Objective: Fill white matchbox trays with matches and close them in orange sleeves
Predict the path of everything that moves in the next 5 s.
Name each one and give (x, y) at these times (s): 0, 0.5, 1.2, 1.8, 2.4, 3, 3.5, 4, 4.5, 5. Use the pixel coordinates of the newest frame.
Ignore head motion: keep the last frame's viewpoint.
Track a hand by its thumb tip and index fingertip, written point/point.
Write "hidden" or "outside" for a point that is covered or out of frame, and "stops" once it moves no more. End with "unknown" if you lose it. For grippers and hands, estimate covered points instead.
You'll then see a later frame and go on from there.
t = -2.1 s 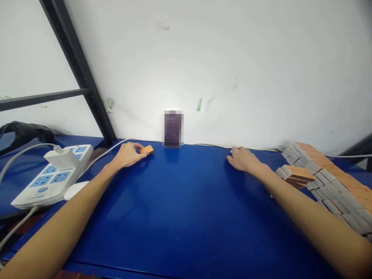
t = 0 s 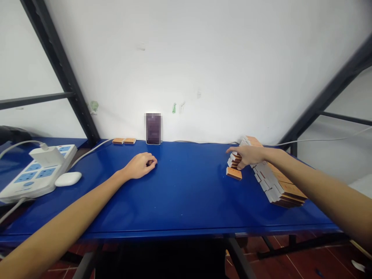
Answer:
orange matchbox sleeve: (238, 154) (239, 158) (190, 152) (147, 146) (149, 149) (149, 153) (150, 150) (147, 152) (162, 151) (180, 145)
white matchbox tray: (234, 153) (233, 157) (185, 153) (142, 149) (143, 148) (148, 157) (142, 151) stops
left hand: (155, 162)/(156, 165) (156, 166)/(156, 166) (153, 160)/(155, 158) (146, 154)/(147, 144) (146, 151)/(148, 144) (149, 160)/(153, 144) (145, 155)/(148, 146) (143, 153)/(144, 149) stops

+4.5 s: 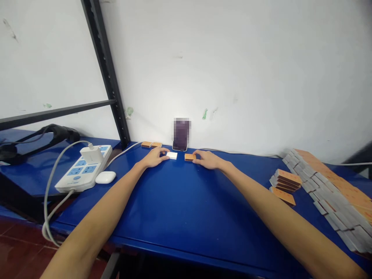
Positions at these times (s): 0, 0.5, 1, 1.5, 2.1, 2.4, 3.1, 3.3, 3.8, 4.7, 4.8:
orange matchbox sleeve: (189, 157) (208, 152) (211, 152) stops
white matchbox tray: (172, 156) (172, 155) (158, 151) (155, 152) (151, 154) stops
orange matchbox sleeve: (289, 176) (289, 176) (289, 176) (285, 176) (283, 168) (240, 154) (185, 152) (185, 153) (184, 156) (187, 163) (187, 164)
white matchbox tray: (278, 173) (278, 173) (278, 173) (277, 172) (275, 166) (232, 153) (179, 150) (179, 150) (178, 155) (183, 162) (184, 163)
left hand: (169, 156)/(170, 152) (170, 156)/(170, 151) (158, 153)/(157, 148) (165, 158)/(168, 147) (172, 159)/(176, 152) (173, 158)/(175, 151) (178, 157)/(181, 146) (179, 155)/(181, 148) (182, 158)/(181, 155) (186, 166)/(191, 157) (185, 167)/(191, 157)
right hand: (193, 161)/(192, 156) (209, 157)/(211, 154) (203, 172)/(200, 170) (275, 178)/(274, 163) (277, 170)/(265, 161) (231, 158)/(226, 148) (189, 151)/(189, 152) (190, 153)/(189, 153) (189, 154)/(190, 155) (185, 162)/(181, 165) (185, 162)/(180, 164)

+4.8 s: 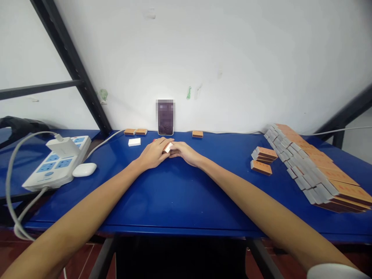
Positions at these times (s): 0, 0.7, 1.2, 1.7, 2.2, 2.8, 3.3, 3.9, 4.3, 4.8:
orange matchbox sleeve: (172, 148) (167, 142) (162, 145) (160, 150) (169, 148) (197, 133) stops
white matchbox tray: (169, 147) (158, 141) (155, 147) (152, 151) (156, 148) (155, 146) (150, 141) (135, 145) stops
orange matchbox sleeve: (262, 167) (262, 167) (262, 167) (262, 167) (262, 167) (262, 167) (257, 167) (252, 167) (210, 168) (183, 155)
white matchbox tray: (252, 164) (252, 164) (252, 164) (252, 164) (252, 164) hidden hidden (248, 165) (207, 166) (178, 153)
left hand: (171, 151)/(176, 141) (161, 145)/(164, 136) (155, 151)/(159, 144) (153, 155)/(158, 147) (149, 152)/(154, 146) (151, 150)/(155, 144) (148, 145)/(150, 140) (137, 147)/(140, 138) (142, 146)/(143, 137) (155, 158)/(156, 139)
right hand: (170, 147)/(165, 149) (169, 146)/(173, 145) (166, 148)/(169, 146) (163, 154)/(161, 148) (172, 152)/(171, 147) (201, 135)/(201, 132) (198, 139)/(195, 134) (252, 179)/(246, 166) (215, 176)/(206, 169) (186, 157)/(176, 153)

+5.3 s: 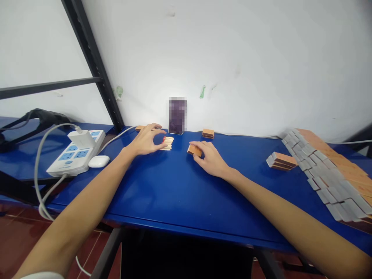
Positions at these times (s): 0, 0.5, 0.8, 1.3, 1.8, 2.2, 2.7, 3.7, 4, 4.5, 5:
orange matchbox sleeve: (195, 150) (199, 150) (195, 154) (193, 154) (188, 152) (185, 151) (185, 153) (195, 148) (205, 140) stops
white matchbox tray: (189, 148) (194, 151) (191, 155) (188, 155) (190, 159) (192, 154) (177, 152) (162, 152) (164, 149) (152, 140) (144, 139)
left hand: (167, 145)/(166, 135) (190, 159)/(195, 141) (193, 162)/(199, 145) (191, 162)/(198, 144) (193, 162)/(197, 147) (192, 163)/(189, 146) (180, 159)/(182, 150) (158, 158)/(157, 152) (161, 156)/(158, 149) (151, 145)/(148, 139) (142, 144)/(136, 140)
right hand: (195, 155)/(189, 145) (196, 144)/(193, 145) (193, 147)/(192, 148) (191, 147)/(194, 150) (190, 151)/(192, 148) (191, 155)/(188, 146) (190, 155)/(186, 148) (202, 150)/(199, 148) (210, 142)/(208, 142) (272, 150)/(266, 138) (280, 158)/(268, 152)

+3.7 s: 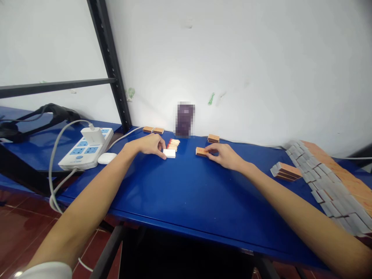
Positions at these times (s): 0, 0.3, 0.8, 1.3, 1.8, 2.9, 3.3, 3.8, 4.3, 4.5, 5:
orange matchbox sleeve: (202, 152) (211, 145) stops
white matchbox tray: (169, 153) (172, 150) (160, 141) (152, 139) (151, 145) stops
orange matchbox sleeve: (290, 169) (290, 169) (286, 168) (287, 164) (232, 161) (188, 163) (174, 161) (173, 160) (207, 153) (211, 147) (212, 148)
white matchbox tray: (278, 166) (278, 166) (278, 166) (279, 163) (224, 161) (182, 161) (165, 160) (165, 159) (169, 159) (170, 159) (168, 153)
bunch of red-tipped matches: (174, 144) (174, 144) (174, 144) (174, 144) (174, 144) (176, 147) (170, 152) stops
left hand: (165, 159)/(163, 153) (168, 157)/(165, 150) (159, 146)/(155, 139) (150, 144)/(143, 140) (167, 152)/(158, 146) (172, 153)/(164, 150) (164, 161)/(165, 156) (165, 163)/(166, 157) (165, 163)/(164, 157) (167, 165)/(164, 157) (165, 157)/(163, 149)
right hand: (208, 154)/(204, 152) (216, 147)/(213, 147) (277, 159)/(272, 147) (285, 168)/(273, 161) (234, 165)/(221, 159) (180, 166)/(178, 160) (171, 167)/(170, 162) (176, 165)/(174, 162) (211, 157)/(209, 154) (213, 152)/(212, 150) (273, 168)/(272, 158)

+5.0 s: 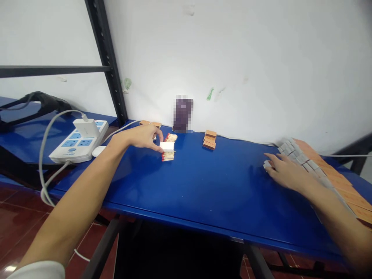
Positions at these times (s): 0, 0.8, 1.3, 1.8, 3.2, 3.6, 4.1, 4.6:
white matchbox tray: (167, 146) (143, 150) (141, 146) stops
orange matchbox sleeve: (273, 164) (205, 164) (190, 166) (175, 166) (196, 161) (211, 137) stops
white matchbox tray: (267, 164) (197, 164) (180, 165) (164, 166) (167, 162) (168, 161) (167, 156) (147, 155)
orange matchbox: (275, 170) (275, 170) (275, 170) (275, 170) (275, 170) (275, 170) (264, 169) (237, 173)
left hand: (163, 152)/(160, 143) (142, 152)/(139, 142) (150, 156)/(150, 146) (161, 163)/(162, 155) (163, 166)/(162, 160) (164, 167)/(162, 158) (163, 162)/(161, 155) (141, 159)/(140, 150)
right hand: (266, 164)/(265, 155) (202, 170)/(196, 161) (187, 172)/(185, 163) (172, 161)/(171, 168) (201, 167)/(199, 161) (215, 141)/(215, 137) (263, 175)/(255, 164) (231, 176)/(226, 168)

